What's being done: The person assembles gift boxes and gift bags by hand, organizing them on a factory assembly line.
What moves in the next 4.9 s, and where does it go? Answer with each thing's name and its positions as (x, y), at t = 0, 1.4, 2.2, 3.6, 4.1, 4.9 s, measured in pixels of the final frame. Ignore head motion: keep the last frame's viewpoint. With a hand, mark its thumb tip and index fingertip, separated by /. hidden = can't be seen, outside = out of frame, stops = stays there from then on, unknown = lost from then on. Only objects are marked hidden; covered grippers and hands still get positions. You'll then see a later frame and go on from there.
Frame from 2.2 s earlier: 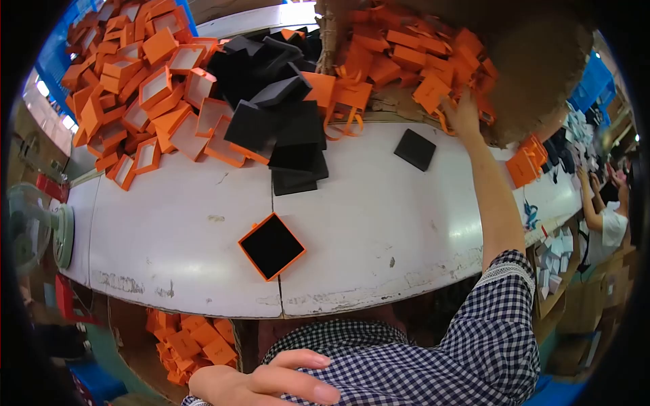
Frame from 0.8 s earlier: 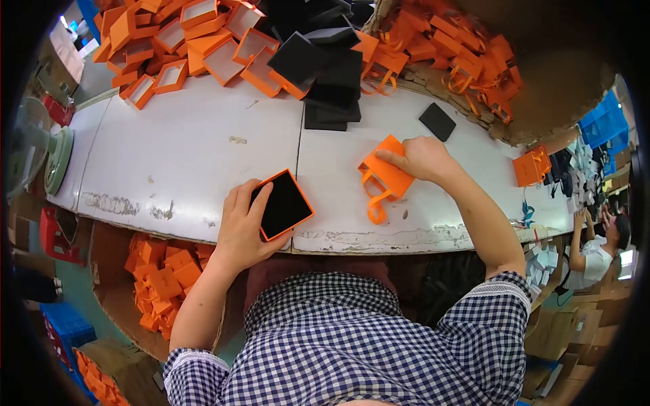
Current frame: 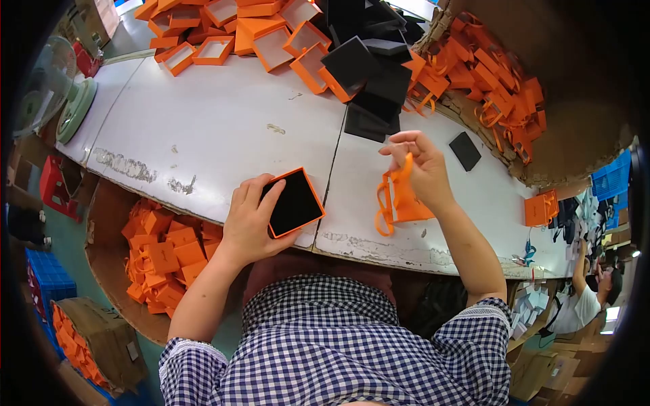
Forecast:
orange gift bag sleeve with ribbon handles: (410, 195) (213, 258) hidden hidden hidden hidden
black foam insert: (465, 151) (465, 151) (436, 145) (373, 205) (363, 209) (372, 185)
orange box tray: (177, 58) (177, 58) (178, 63) (364, 206) (350, 212) (363, 187)
orange gift bag sleeve with ribbon handles: hidden hidden hidden (524, 146) (524, 146) (516, 136)
left hand: (293, 226)/(281, 183) (223, 306)/(187, 206) (186, 60)/(169, 45) (353, 234)/(359, 155) (351, 230)/(370, 187) (370, 215)/(385, 198)
right hand: (391, 151)/(390, 155) (405, 202)/(440, 136) (434, 168)/(451, 141) (377, 183)/(384, 176) (356, 241)/(366, 187) (506, 138)/(524, 140)

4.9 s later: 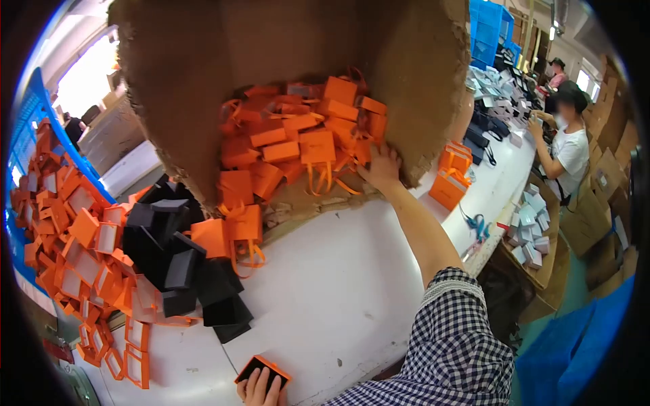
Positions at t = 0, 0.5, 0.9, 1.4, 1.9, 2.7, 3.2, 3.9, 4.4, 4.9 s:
black foam insert: (261, 376) (264, 379) (256, 376) (255, 380) (271, 392) (277, 396) (276, 388) (266, 403) outside outside
orange box tray: (262, 374) (267, 382) (253, 383) (257, 390) (276, 401) (282, 404) (283, 393) outside outside outside
orange gift bag sleeve with ribbon handles: (364, 152) (332, 285) (335, 286) (336, 285) (337, 284) (337, 285) (336, 283) (333, 286) (314, 312) (313, 325)
left hand: (282, 388)/(277, 375) (286, 386)/(278, 371) (284, 383)/(274, 363) (293, 393)/(272, 361) (287, 400)/(258, 369) (290, 403)/(263, 376) (286, 398)/(279, 379) (284, 403)/(272, 381) outside/(249, 395) outside/(240, 394)
right hand: (356, 169)/(374, 145) (344, 312)/(332, 284) (343, 312)/(333, 285) (341, 310)/(331, 282) (343, 310)/(332, 282) (342, 310)/(331, 282) (343, 309)/(332, 283) (339, 312)/(329, 281) (326, 340)/(322, 303) (325, 344)/(338, 315)

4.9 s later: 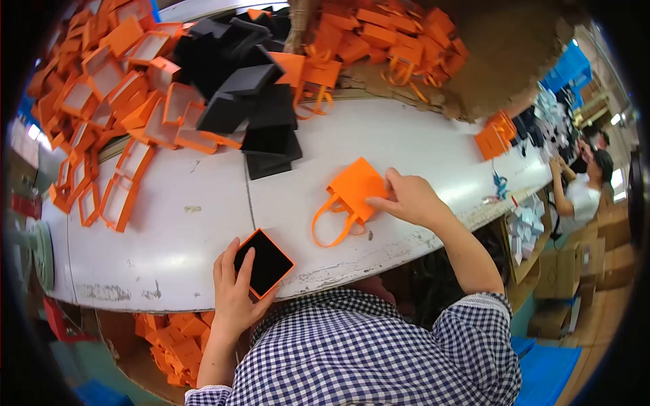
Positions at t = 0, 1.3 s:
orange gift bag sleeve with ribbon handles: (360, 189) (343, 213)
left hand: (270, 285)/(251, 248) (269, 292)/(226, 246)
right hand: (370, 210)/(390, 186) (315, 178)/(321, 170)

